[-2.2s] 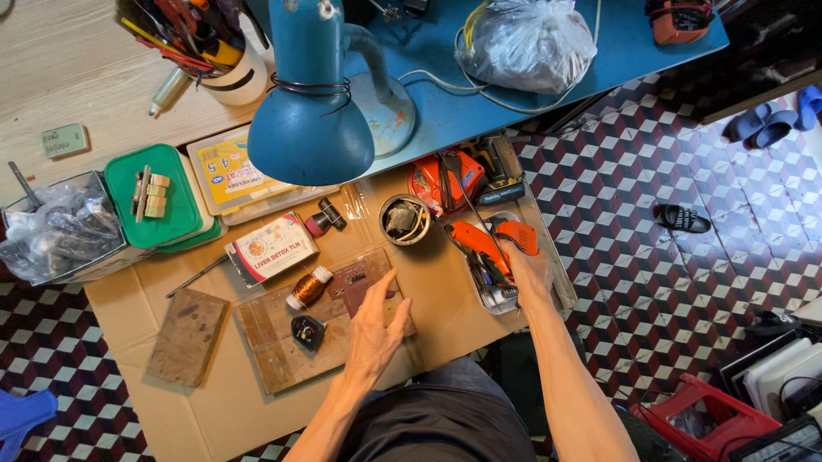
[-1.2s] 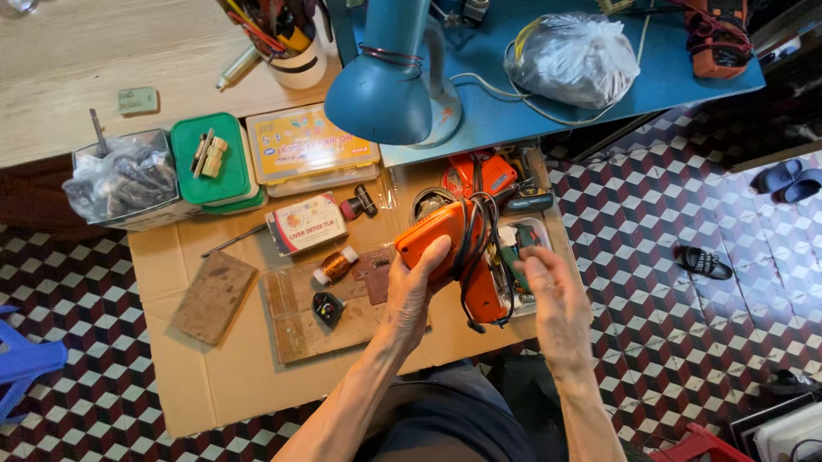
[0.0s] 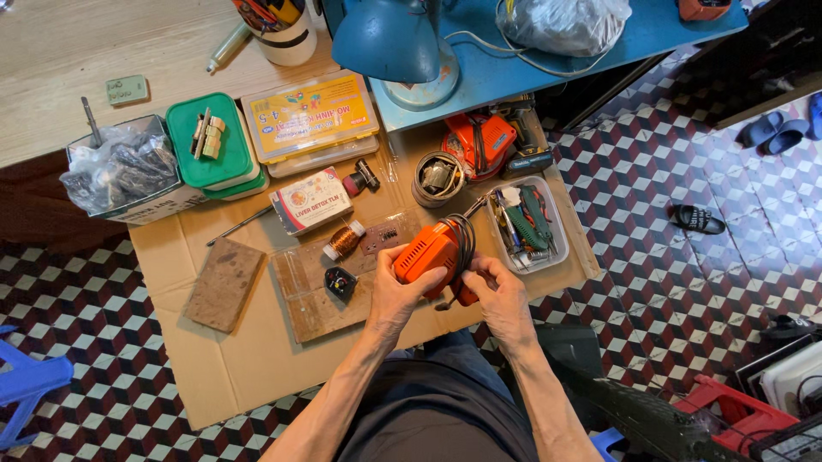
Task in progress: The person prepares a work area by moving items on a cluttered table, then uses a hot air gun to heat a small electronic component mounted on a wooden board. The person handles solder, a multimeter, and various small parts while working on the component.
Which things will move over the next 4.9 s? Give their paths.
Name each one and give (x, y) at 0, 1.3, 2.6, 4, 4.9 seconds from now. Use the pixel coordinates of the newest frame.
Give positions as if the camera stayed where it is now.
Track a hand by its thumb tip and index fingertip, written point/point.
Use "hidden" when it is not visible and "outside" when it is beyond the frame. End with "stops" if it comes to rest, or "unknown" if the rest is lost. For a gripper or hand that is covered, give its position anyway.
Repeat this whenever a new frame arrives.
orange soldering gun with black cord: (434, 257) (442, 248) (445, 268) (452, 256) (491, 234)
left hand: (439, 271)/(413, 249) (442, 254)/(421, 238) (452, 252)/(432, 243) (448, 244)/(419, 246) (704, 54)/(682, 52)
right hand: (468, 273)/(463, 264) (555, 360)/(549, 365) (755, 334)/(742, 332) outside (735, 65)/(703, 85)

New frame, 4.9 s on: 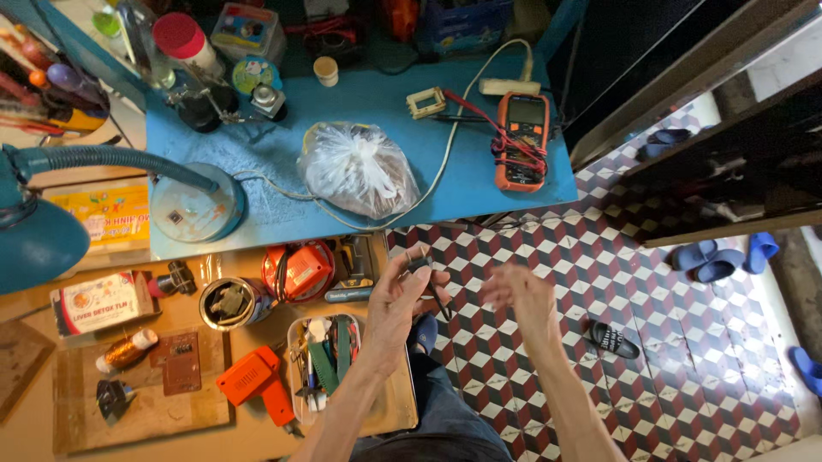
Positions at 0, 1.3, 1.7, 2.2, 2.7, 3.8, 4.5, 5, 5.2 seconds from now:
orange multimeter with leads: (521, 141) (521, 135) (454, 149) (418, 126) (436, 139) (399, 154) stops
white power strip: (510, 87) (510, 87) (510, 87) (510, 87) (510, 87) (555, 70) (545, 84) (534, 93) (528, 92)
left hand: (424, 269)/(429, 250) (345, 290)/(356, 276) (355, 299)/(366, 300) (355, 309)/(366, 313) (392, 278)/(400, 277) (510, 97)/(507, 94) stops
right hand: (512, 264)/(491, 269) (493, 160)/(543, 142) (427, 190)/(481, 155) (398, 160)/(441, 125) (446, 171)/(465, 141) (531, 104)/(540, 95) (529, 110)/(540, 94) (521, 106)/(528, 91) (520, 104)/(525, 91)

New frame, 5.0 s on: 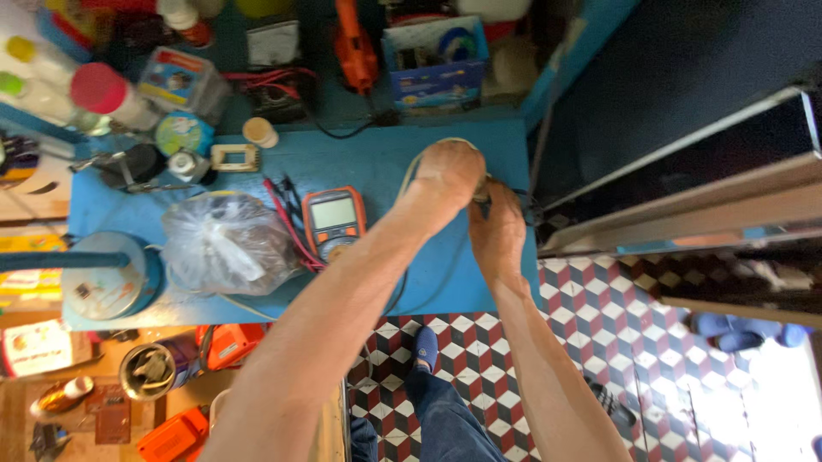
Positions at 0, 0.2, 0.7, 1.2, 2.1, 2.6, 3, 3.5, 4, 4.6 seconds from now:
orange soldering gun with black cord: (176, 438) (176, 438) (176, 438) (176, 438) (176, 438) (140, 461) (174, 427) (94, 450) outside outside
white power strip: (480, 190) (473, 188) (456, 184) (428, 197) (428, 197) hidden hidden hidden hidden hidden
white Liver Detox box lid: (41, 346) (41, 346) (41, 346) (41, 346) (41, 346) (41, 346) (41, 346) (41, 346) (17, 338) outside
left hand: (462, 174)/(462, 169) (465, 172)/(464, 172) (448, 210)/(439, 193) (363, 286)/(352, 266) outside outside outside outside (4, 367)/outside outside
right hand: (470, 199)/(479, 183) (468, 197)/(475, 182) (460, 182)/(473, 186) (283, 353)/(280, 331) outside outside outside/(190, 434) outside/(87, 461) outside outside

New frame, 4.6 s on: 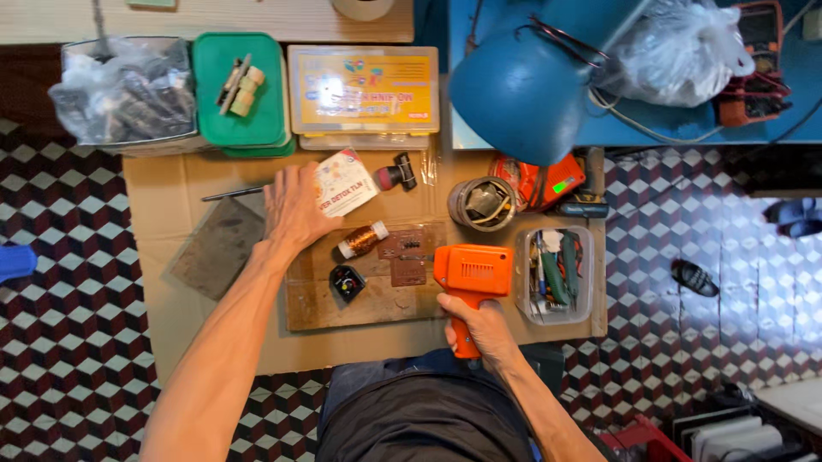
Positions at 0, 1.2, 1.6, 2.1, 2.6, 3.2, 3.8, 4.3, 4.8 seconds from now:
orange soldering gun with black cord: (473, 276) (442, 323) (443, 313) (436, 300) (435, 309) (455, 307) (458, 304) (461, 296) (464, 295)
white Liver Detox box lid: (339, 185) (216, 315) (220, 298) stops
small white box of soldering parts: hidden (323, 209) (339, 190) (342, 184) (318, 191) (210, 318) (223, 305) (225, 302) (213, 310)
blue solder spool: hidden (332, 195) (332, 195) hidden hidden (236, 329) (253, 320) (255, 322) (242, 327)
left hand: (337, 219)/(314, 163) (205, 288)/(193, 272) (324, 216)/(317, 177) (354, 217)/(328, 161) (343, 223)/(289, 159) (249, 312)/(161, 333) (261, 294)/(183, 324) (269, 300)/(187, 319) (253, 304)/(178, 324)
right hand: (443, 298)/(444, 312) (430, 324)/(423, 333) (429, 326)/(429, 346) (426, 325)/(434, 341) (422, 331)/(429, 343) (443, 328)/(449, 337) (447, 324)/(453, 336) (453, 316)/(459, 328) (460, 317)/(466, 329)

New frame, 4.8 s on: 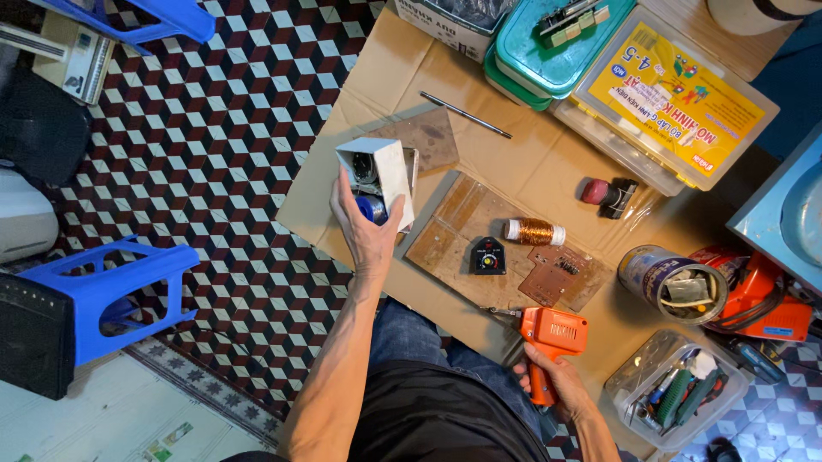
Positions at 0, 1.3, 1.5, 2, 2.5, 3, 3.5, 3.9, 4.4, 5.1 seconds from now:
orange soldering gun with black cord: (552, 335) (555, 340) (549, 337) (552, 335) (555, 335) (554, 338) (542, 329) (546, 319) (547, 322) (676, 322)
small white box of soldering parts: (374, 180) (372, 168) (373, 161) (380, 147) (420, 134) (428, 158) (542, 146) (735, 45) (746, 45) (737, 55)
blue solder spool: (369, 208) hidden hidden hidden (393, 211) stops
left hand: (401, 200)/(340, 168) (407, 195)/(333, 171) (402, 186)/(337, 156) (413, 172)/(348, 145) (446, 162)/(382, 129) (444, 198)/(390, 150) (527, 200)/(489, 140) (680, 126)/(654, 31) (649, 111)/(658, 97) (381, 162)/(377, 148)
right hand: (531, 348)/(525, 359) (532, 350)/(525, 361) (527, 348)/(520, 364) (529, 345)/(523, 355) (533, 344)/(527, 353) (533, 347)/(526, 359) (519, 334)/(511, 339) (523, 326)/(513, 332) (521, 330)/(514, 338) (605, 300)/(611, 302)

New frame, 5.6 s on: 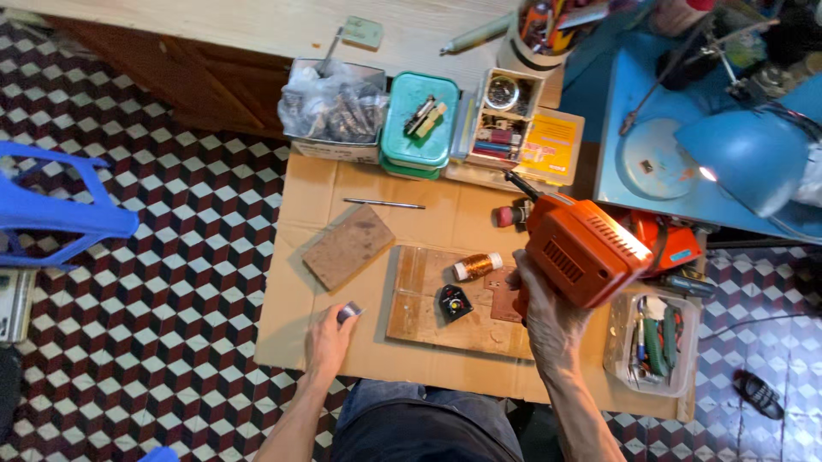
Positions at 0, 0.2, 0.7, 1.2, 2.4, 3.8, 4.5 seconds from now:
orange soldering gun with black cord: (581, 250) (585, 246) (588, 262) (574, 239) (574, 131) (580, 127) (579, 124)
small white box of soldering parts: (502, 118) (502, 118) (502, 118) (502, 118) (519, 99) (516, 107) (516, 107)
blue solder spool: (348, 313) (355, 300) (452, 212) (454, 204) stops
left hand: (352, 318)/(341, 308) (356, 297)/(349, 289) (443, 207)/(441, 208) (457, 177)/(449, 168) (509, 144)/(475, 104) (425, 277)/(416, 250) (411, 309)/(410, 272)
right hand: (520, 259)/(525, 260) (530, 249)/(536, 247) (541, 265)/(544, 265) (532, 245)/(535, 244) (538, 139)/(546, 143) (544, 140)/(544, 156) (542, 138)/(540, 155)

